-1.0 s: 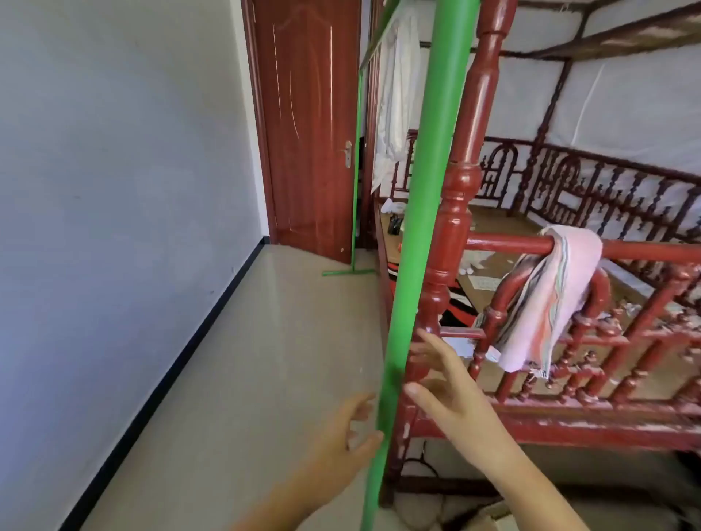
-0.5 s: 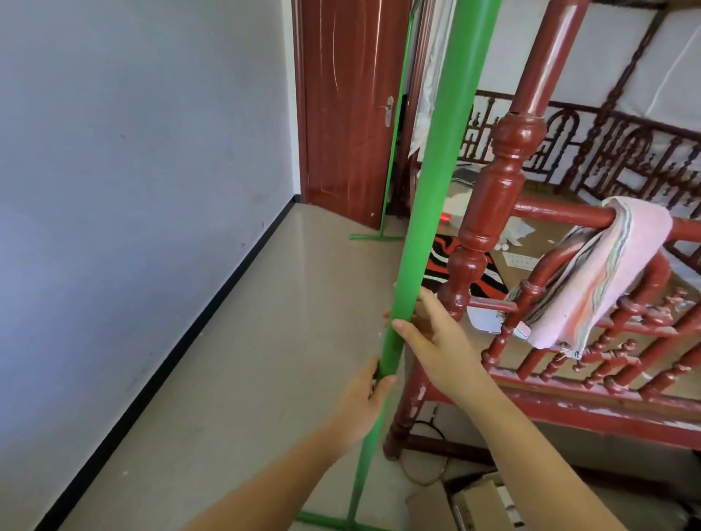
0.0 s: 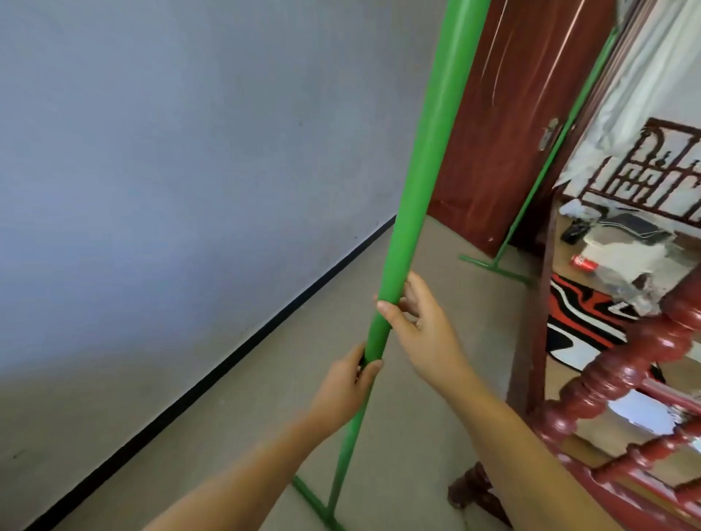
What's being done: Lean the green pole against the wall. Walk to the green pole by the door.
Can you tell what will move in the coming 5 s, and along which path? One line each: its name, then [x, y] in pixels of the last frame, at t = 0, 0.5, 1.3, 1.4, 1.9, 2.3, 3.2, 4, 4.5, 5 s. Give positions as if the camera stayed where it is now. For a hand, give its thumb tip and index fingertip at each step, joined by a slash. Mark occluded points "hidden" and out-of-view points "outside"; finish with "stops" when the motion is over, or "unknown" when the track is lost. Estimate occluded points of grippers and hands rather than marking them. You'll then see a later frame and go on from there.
green pole with T-shaped base: [396, 268] [149, 214] [12, 207] [13, 206] [15, 208] [185, 454] stops
left hand: [382, 360]/[378, 359] [184, 291]/[181, 299] [74, 274]/[75, 282] [74, 272]/[74, 281] [78, 279]/[78, 285] [59, 290]/[39, 259] [382, 292]/[387, 271] [465, 198]/[471, 187] [507, 176]/[511, 167] [523, 150]/[528, 141]
right hand: [376, 302]/[375, 285] [134, 236]/[140, 219] outside/[14, 202] outside/[15, 200] [7, 222]/[20, 204] [194, 268]/[200, 240] [471, 318]/[483, 296] [530, 221]/[541, 214] [569, 175]/[573, 175] [567, 156]/[569, 150]

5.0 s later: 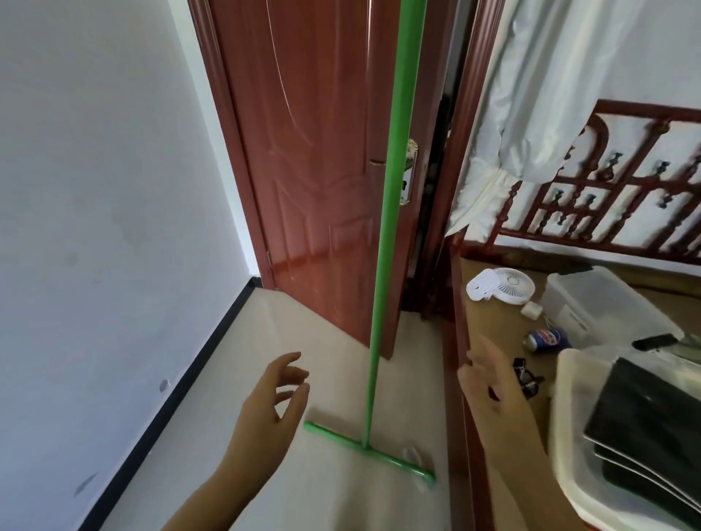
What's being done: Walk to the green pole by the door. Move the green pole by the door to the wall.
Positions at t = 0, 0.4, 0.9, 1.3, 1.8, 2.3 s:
green pole with T-shaped base: [389, 219] [390, 189] [310, 166] [209, 151] [126, 145] [90, 149]
left hand: [306, 385]/[310, 359] [397, 254]/[387, 242] [329, 221]/[327, 218] [234, 197]/[229, 201] [157, 186]/[152, 189] [125, 181]/[114, 180]
right hand: [470, 371]/[469, 337] [383, 214]/[374, 196] [313, 193]/[310, 192] [210, 168]/[210, 168] [127, 157]/[126, 154] [102, 152]/[100, 142]

